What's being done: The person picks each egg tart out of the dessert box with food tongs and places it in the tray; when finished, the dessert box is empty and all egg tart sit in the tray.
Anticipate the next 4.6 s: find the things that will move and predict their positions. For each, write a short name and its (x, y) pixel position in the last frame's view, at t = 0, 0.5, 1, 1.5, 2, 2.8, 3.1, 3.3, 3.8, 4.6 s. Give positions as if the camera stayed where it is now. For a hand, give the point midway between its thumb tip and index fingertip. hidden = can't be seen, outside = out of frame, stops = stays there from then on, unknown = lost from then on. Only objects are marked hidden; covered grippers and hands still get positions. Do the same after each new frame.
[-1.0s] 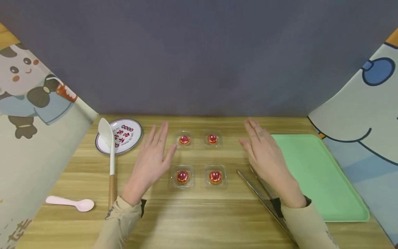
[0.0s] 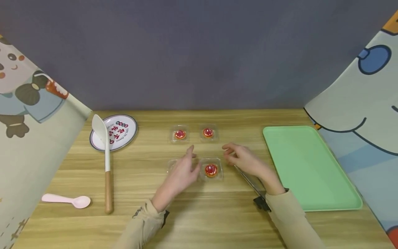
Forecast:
left hand: (198, 155) (202, 164) (206, 174) (206, 169) (206, 172) (207, 172) (207, 172) (207, 172) (206, 171) (209, 174)
right hand: (226, 153) (223, 159) (223, 163) (223, 165) (224, 164) (224, 164) (224, 164) (223, 165) (222, 165) (223, 161)

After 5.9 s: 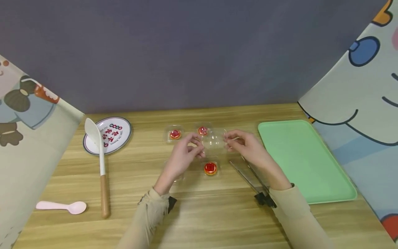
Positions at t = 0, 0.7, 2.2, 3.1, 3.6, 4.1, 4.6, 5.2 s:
clear plastic dessert box lid: (214, 140) (217, 139) (227, 144) (228, 145) stops
left hand: (206, 145) (207, 140) (218, 148) (223, 150) (221, 149) (208, 143) (178, 147) (160, 157)
right hand: (228, 140) (230, 136) (240, 143) (241, 144) (240, 143) (234, 141) (219, 146) (195, 155)

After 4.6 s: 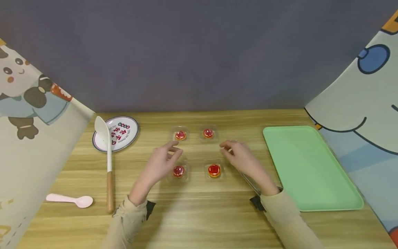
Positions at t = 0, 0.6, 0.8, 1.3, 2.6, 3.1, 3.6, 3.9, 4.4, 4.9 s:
left hand: (181, 148) (164, 157) (163, 162) (165, 171) (169, 171) stops
right hand: (222, 148) (198, 156) (193, 159) (190, 163) stops

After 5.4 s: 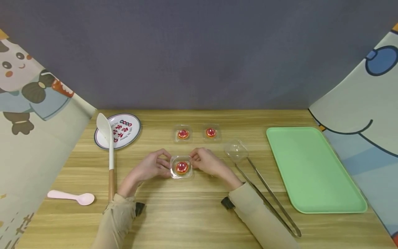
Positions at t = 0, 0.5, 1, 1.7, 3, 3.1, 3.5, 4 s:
clear plastic dessert box lid: (182, 167) (182, 167) (181, 166) (174, 165) (149, 158) (148, 160) (147, 163) (148, 166)
left hand: (173, 169) (173, 170) (170, 166) (164, 166) (138, 156) (137, 158) (136, 162) (137, 165)
right hand: (191, 162) (191, 163) (190, 162) (184, 159) (156, 156) (155, 157) (156, 158) (154, 163)

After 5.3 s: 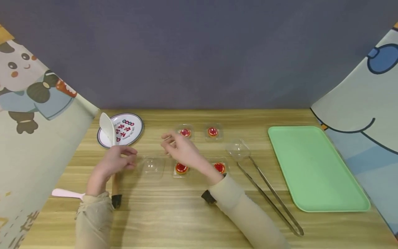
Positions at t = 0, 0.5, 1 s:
left hand: (136, 157) (143, 137) (165, 131)
right hand: (162, 141) (181, 116) (190, 117)

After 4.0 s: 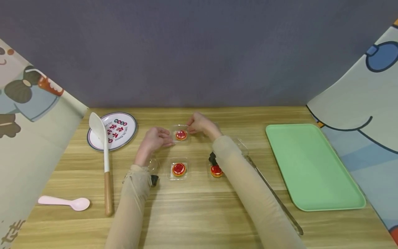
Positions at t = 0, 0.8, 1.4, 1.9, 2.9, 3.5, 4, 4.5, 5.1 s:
left hand: (172, 138) (173, 137) (174, 137) (175, 137) (175, 137) (175, 137) (175, 137) (173, 135) (166, 130)
right hand: (188, 128) (189, 127) (190, 127) (193, 128) (192, 128) (192, 127) (191, 126) (189, 125) (183, 117)

